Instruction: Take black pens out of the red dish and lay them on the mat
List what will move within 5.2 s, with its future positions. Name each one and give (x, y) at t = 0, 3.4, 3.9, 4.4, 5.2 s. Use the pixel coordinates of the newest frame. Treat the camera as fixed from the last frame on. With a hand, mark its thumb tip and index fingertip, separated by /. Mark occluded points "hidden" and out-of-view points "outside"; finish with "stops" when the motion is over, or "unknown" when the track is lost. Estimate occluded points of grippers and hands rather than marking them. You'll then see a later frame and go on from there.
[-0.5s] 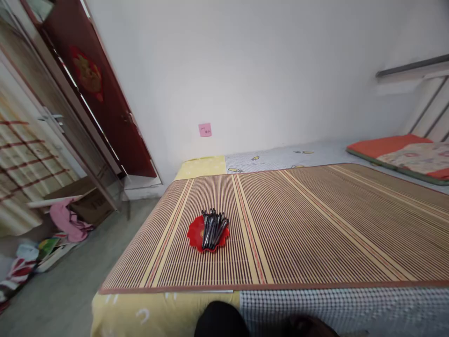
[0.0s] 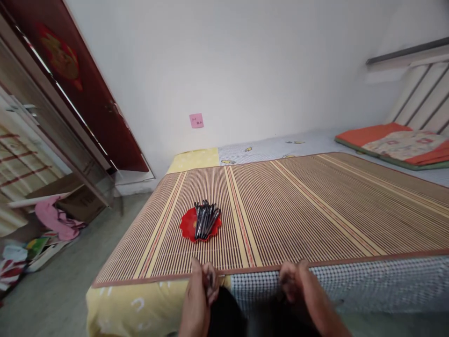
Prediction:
left hand: (196, 258)/(212, 283) (207, 216)/(200, 212) (207, 215)/(202, 210) (213, 216)/(202, 204) (207, 208)/(207, 211)
right hand: (297, 261)/(280, 288) (237, 241)/(232, 242) (237, 242)/(232, 243) (237, 243)/(233, 243) (231, 225)/(225, 223)

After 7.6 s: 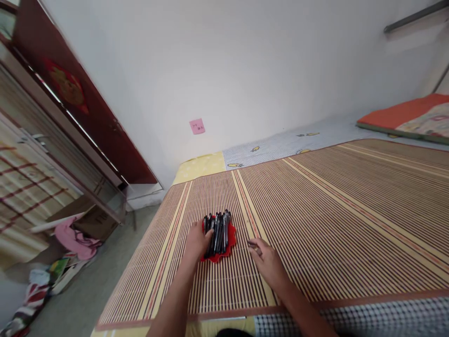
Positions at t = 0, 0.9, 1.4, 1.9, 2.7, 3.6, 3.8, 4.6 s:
left hand: (213, 230)/(208, 218) (227, 207)/(223, 218) (223, 208)/(219, 221) unknown
right hand: (250, 247)/(246, 243) (250, 246)/(246, 244) (250, 246)/(246, 245) (249, 246)/(245, 245) (263, 228)/(257, 235) (273, 232)/(269, 234) (268, 231)/(267, 238) (260, 234)/(260, 246)

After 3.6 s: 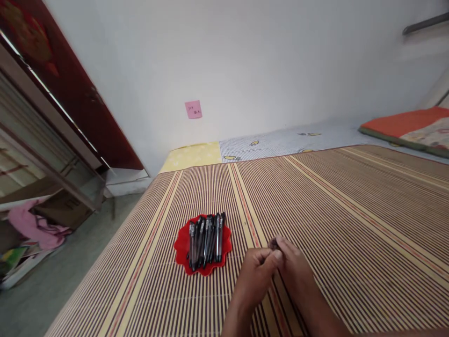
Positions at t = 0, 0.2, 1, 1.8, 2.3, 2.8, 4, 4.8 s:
black pen: hidden hidden hidden (213, 225) (232, 234) (261, 242) (256, 246) (258, 261)
pen cap: hidden hidden hidden (214, 213) (229, 210) (261, 224) (257, 228) (284, 216)
left hand: (284, 253)/(274, 274) (264, 242)/(267, 263) (215, 237)/(213, 241) (212, 232)/(212, 235) (234, 231)/(233, 227) (265, 239)/(261, 243) (257, 241)/(259, 241) (258, 244)/(256, 245)
right hand: (276, 241)/(270, 243) (271, 240)/(268, 247) (262, 243)/(259, 256) (259, 244)/(257, 255) (259, 244)/(257, 256) (267, 238)/(266, 253) (252, 233)/(252, 244) (279, 221)/(277, 221)

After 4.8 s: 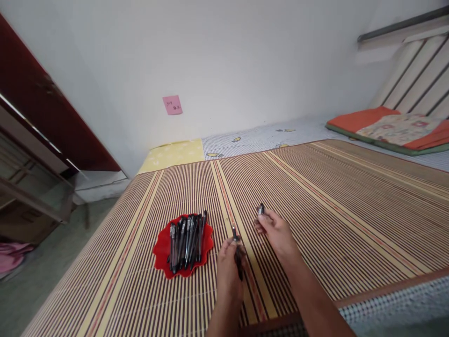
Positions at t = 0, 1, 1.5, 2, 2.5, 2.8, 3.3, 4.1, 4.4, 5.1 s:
black pen: (238, 256) (229, 252) (231, 253) (233, 249) (248, 249) (248, 253) (245, 252) (244, 253) (241, 254) (247, 252)
pen cap: (262, 210) (223, 206) (223, 211) stops
left hand: (238, 238)/(237, 240) (228, 241)/(229, 247) (229, 242)/(230, 246) (235, 240)/(235, 244) (254, 244)/(251, 245) (255, 247)/(252, 248) (253, 247)/(253, 252) (249, 248)/(251, 255) (245, 249)/(247, 256) (255, 246)/(252, 253)
right hand: (257, 215)/(256, 215) (222, 213)/(222, 208) (220, 218)/(221, 210) (247, 235)/(249, 244) (250, 225)/(251, 231) (252, 227)/(255, 233) (252, 228)/(252, 234) (252, 230)/(252, 236) (249, 233)/(250, 238) (254, 231)/(253, 235)

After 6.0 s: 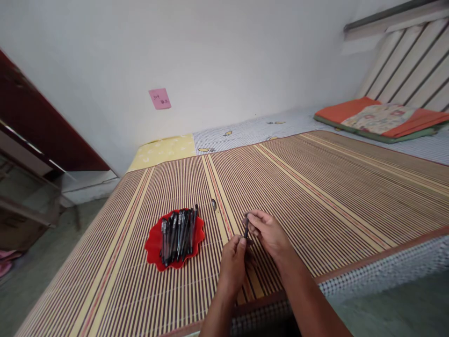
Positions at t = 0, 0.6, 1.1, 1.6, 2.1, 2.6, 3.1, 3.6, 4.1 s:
black pen: (243, 249) (237, 244) (228, 247) (224, 244) stops
pen refill with tip: (247, 227) (288, 208) (241, 225) (215, 204) (218, 208) (217, 210) (216, 219) stops
left hand: (247, 237)/(248, 248) (247, 240)/(249, 246) (224, 230)/(226, 230) (217, 230)/(219, 230) stops
right hand: (246, 215)/(245, 216) (299, 197)/(298, 203) (241, 204)/(243, 205) (218, 204)/(219, 205) (222, 213)/(221, 209) (220, 212)/(218, 212) (217, 205)/(217, 203) (213, 202)/(209, 199) (215, 200)/(211, 198)

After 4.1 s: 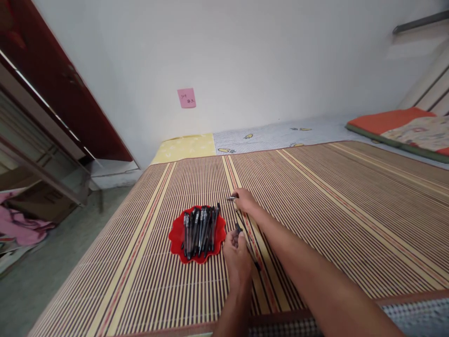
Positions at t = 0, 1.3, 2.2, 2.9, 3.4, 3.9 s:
black pen: (248, 248) (247, 247) (245, 248) (245, 247) (251, 229) (251, 238)
pen cap: (232, 198) (239, 204) stops
right hand: (236, 200)/(231, 197) (239, 227)/(243, 230) (240, 206)/(239, 204) (246, 223)/(243, 224) (247, 234)/(247, 229) (245, 236)/(243, 223)

